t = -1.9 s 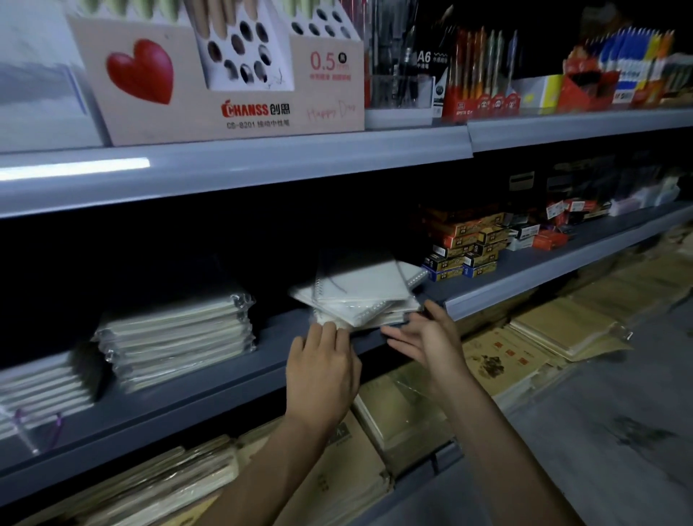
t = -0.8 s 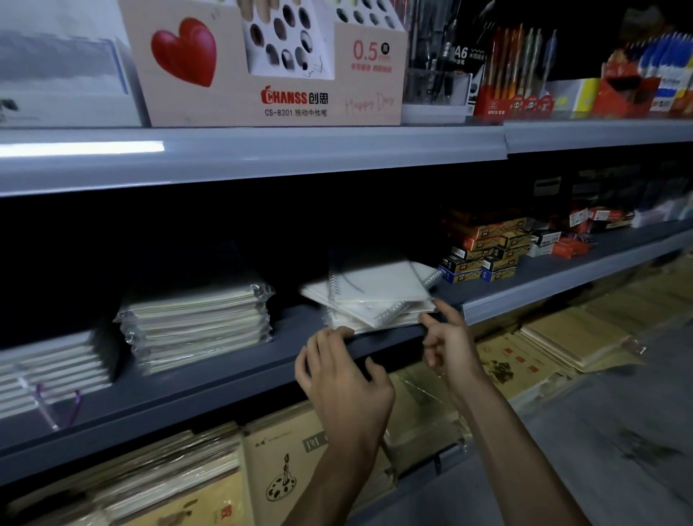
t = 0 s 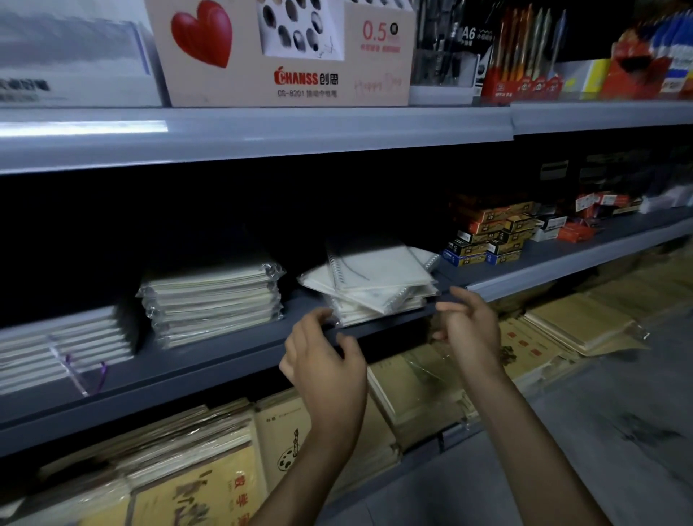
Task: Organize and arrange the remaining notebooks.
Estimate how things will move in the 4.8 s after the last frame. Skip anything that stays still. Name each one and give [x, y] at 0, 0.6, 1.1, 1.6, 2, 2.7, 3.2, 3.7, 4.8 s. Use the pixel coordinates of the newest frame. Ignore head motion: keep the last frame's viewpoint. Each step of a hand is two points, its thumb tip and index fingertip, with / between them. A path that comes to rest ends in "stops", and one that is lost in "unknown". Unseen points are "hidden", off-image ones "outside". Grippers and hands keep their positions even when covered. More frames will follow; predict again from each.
white spiral notebook: [376, 266] [379, 267] [374, 266] [371, 270] [377, 274] [387, 269] [398, 278] [469, 268] [449, 285]
white spiral notebook: [379, 296] [379, 296] [362, 295] [361, 296] [373, 302] [377, 293] [351, 289] [378, 279] [373, 283]
left hand: [340, 335]/[333, 315] [347, 299]/[335, 274] [318, 303]/[309, 267] [320, 305]/[302, 267] [324, 317]/[322, 287] [352, 304]/[342, 291] [348, 307]/[341, 294] [337, 303]/[335, 302] [368, 331]/[375, 318]
right hand: [447, 312]/[449, 287] [432, 284]/[433, 268] [404, 316]/[401, 281] [395, 324]/[399, 291] [424, 315]/[425, 289] [442, 278]/[446, 274] [456, 295]/[460, 288] [540, 285]/[549, 269] [483, 294]/[483, 297]

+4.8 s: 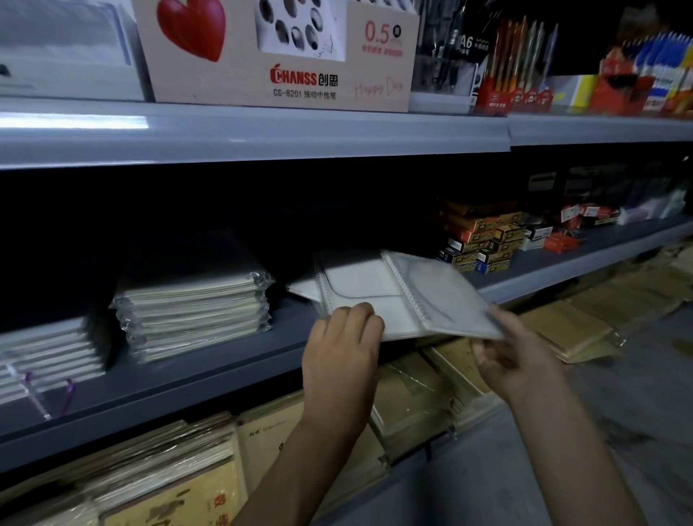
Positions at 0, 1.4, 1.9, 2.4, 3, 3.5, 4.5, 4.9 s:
white spiral notebook: [444, 296] [482, 282] [403, 290] [398, 290] [384, 287] [374, 272] [398, 282] [397, 282]
white spiral notebook: [366, 293] [380, 294] [347, 297] [349, 296] [370, 312] [372, 286] [385, 309] [387, 309]
white spiral notebook: [306, 287] [306, 287] [306, 287] [306, 287] [306, 287] [306, 287] [322, 289] [320, 289]
left hand: [361, 343]/[370, 330] [396, 316]/[405, 335] [383, 368]/[384, 370] [355, 325]/[331, 299] [359, 320]/[327, 292] [338, 291]/[318, 270] [314, 310]/[286, 281] [322, 314]/[298, 276]
right hand: [478, 306]/[478, 308] [518, 294]/[513, 288] [427, 292]/[454, 292] [434, 313]/[447, 305] [420, 305]/[440, 294] [407, 287]/[428, 272] [427, 295]/[429, 301] [426, 298]/[428, 304]

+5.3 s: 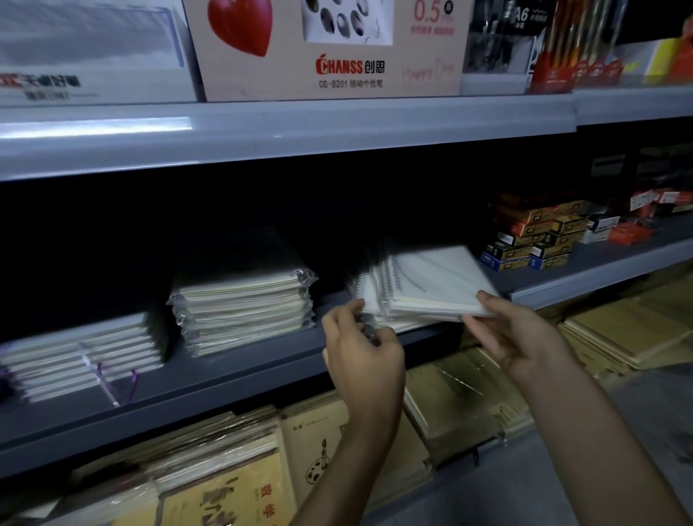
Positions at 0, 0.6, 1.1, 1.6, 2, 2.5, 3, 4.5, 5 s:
white spiral notebook: [439, 279] [441, 279] [442, 280] [439, 266] [430, 269] [421, 270] [417, 269] [415, 267] [408, 270]
white spiral notebook: [431, 307] [433, 311] [434, 312] [439, 293] [428, 296] hidden hidden hidden hidden
white spiral notebook: [374, 291] [385, 295] [383, 297] [398, 292] hidden hidden hidden hidden hidden
stack of white spiral notebooks: [406, 323] [406, 323] [406, 323] [406, 323] [406, 323] [431, 303] [425, 302] [430, 288] [422, 287]
left hand: [379, 326]/[367, 301] [390, 322]/[376, 303] [395, 327]/[377, 299] [400, 317]/[391, 298] [401, 321]/[387, 301] [387, 317]/[358, 297] [398, 325]/[360, 301] [372, 310]/[340, 285] [378, 294]/[358, 274]
right hand: [471, 295]/[473, 300] [481, 295]/[491, 301] [469, 297]/[475, 303] [480, 271]/[486, 276] [463, 274]/[469, 278] [450, 282]/[456, 292] [462, 270]/[455, 275] [465, 274]/[464, 266] [456, 279]/[460, 267]

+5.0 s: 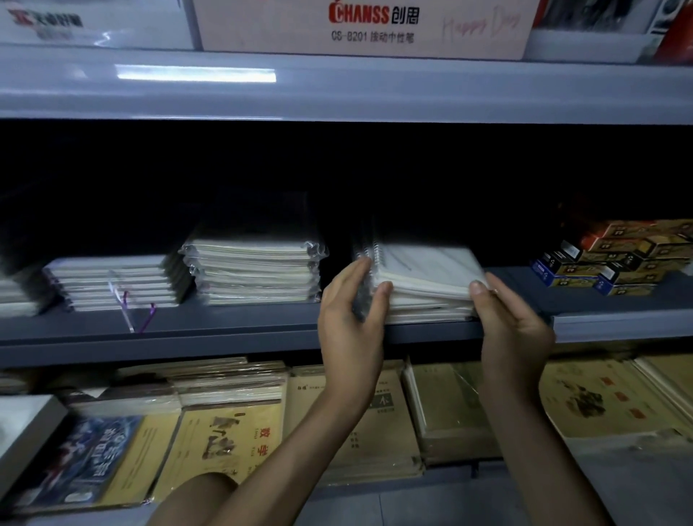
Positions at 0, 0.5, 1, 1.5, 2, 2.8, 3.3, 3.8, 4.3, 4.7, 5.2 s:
left hand: [383, 285]/[369, 260] [383, 288]/[369, 262] [384, 284]/[370, 268] [383, 268]/[369, 253] [385, 281]/[373, 266] [379, 286]/[363, 274] [384, 290]/[371, 279] [386, 306]/[362, 278] [383, 291]/[367, 268] [373, 283]/[363, 263] [374, 291]/[362, 270]
right hand: [481, 288]/[493, 274] [476, 291]/[487, 276] [477, 296]/[493, 275] [473, 284]/[490, 261] [470, 286]/[482, 264] [461, 290]/[478, 261] [470, 289]/[488, 262] [464, 297]/[481, 266] [458, 297]/[487, 261] [457, 298]/[490, 266] [457, 302]/[485, 269]

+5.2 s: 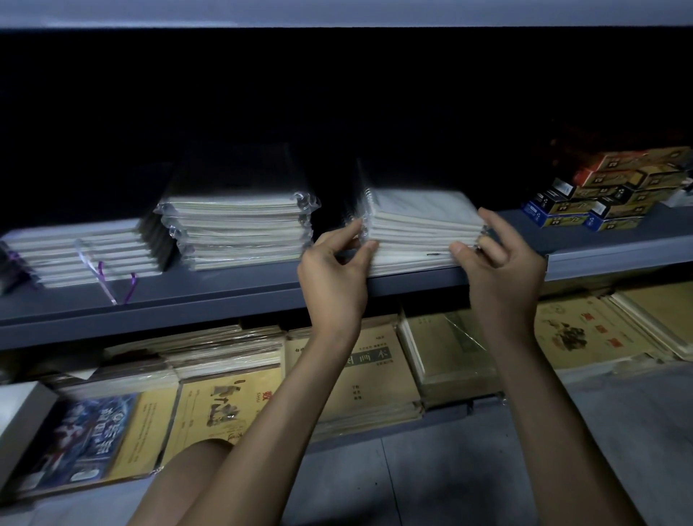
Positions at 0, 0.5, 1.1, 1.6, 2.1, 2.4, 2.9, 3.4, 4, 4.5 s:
stack of white spiral notebooks: [418, 231] [421, 231] [422, 226] [412, 229] [411, 232] [411, 234] [408, 234] [415, 231] [413, 223] [407, 221]
left hand: [372, 241]/[357, 221] [371, 240]/[366, 242] [369, 240]/[366, 232] [372, 259]/[363, 247] [381, 274]/[367, 254] [383, 277]/[370, 262] [385, 291]/[364, 255] [377, 270]/[372, 229] [353, 231]/[347, 206] [365, 244]/[348, 208]
right hand: [457, 245]/[485, 209] [457, 243]/[468, 239] [461, 239]/[463, 235] [457, 243]/[470, 227] [461, 247]/[475, 230] [465, 250]/[476, 233] [463, 263]/[474, 237] [474, 272]/[494, 235] [485, 234]/[483, 213] [473, 236]/[467, 213]

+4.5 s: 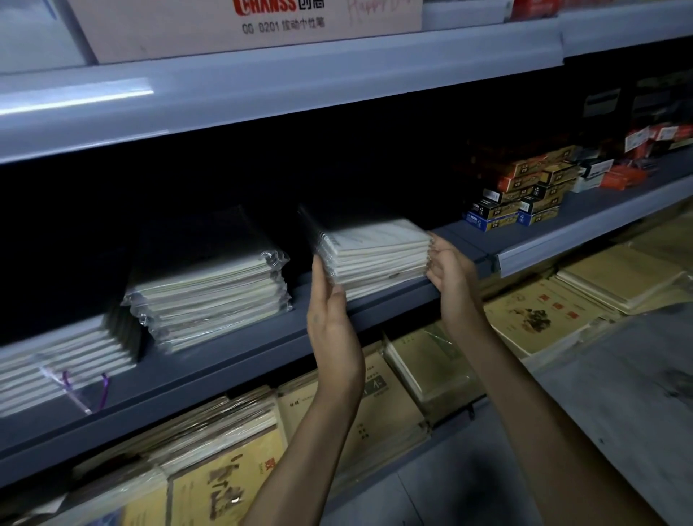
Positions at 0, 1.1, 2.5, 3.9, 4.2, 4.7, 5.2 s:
left hand: [340, 285]/[315, 255] [366, 281]/[319, 247] [340, 290]/[320, 281] [366, 275]/[320, 243] [374, 278]/[322, 245] [371, 293]/[322, 254] [358, 280]/[308, 244]
right hand: [432, 255]/[421, 236] [420, 280]/[424, 240] [425, 269]/[427, 259] [430, 240]/[427, 228] [420, 252]/[428, 236] [421, 251]/[429, 232] [422, 248]/[427, 229]

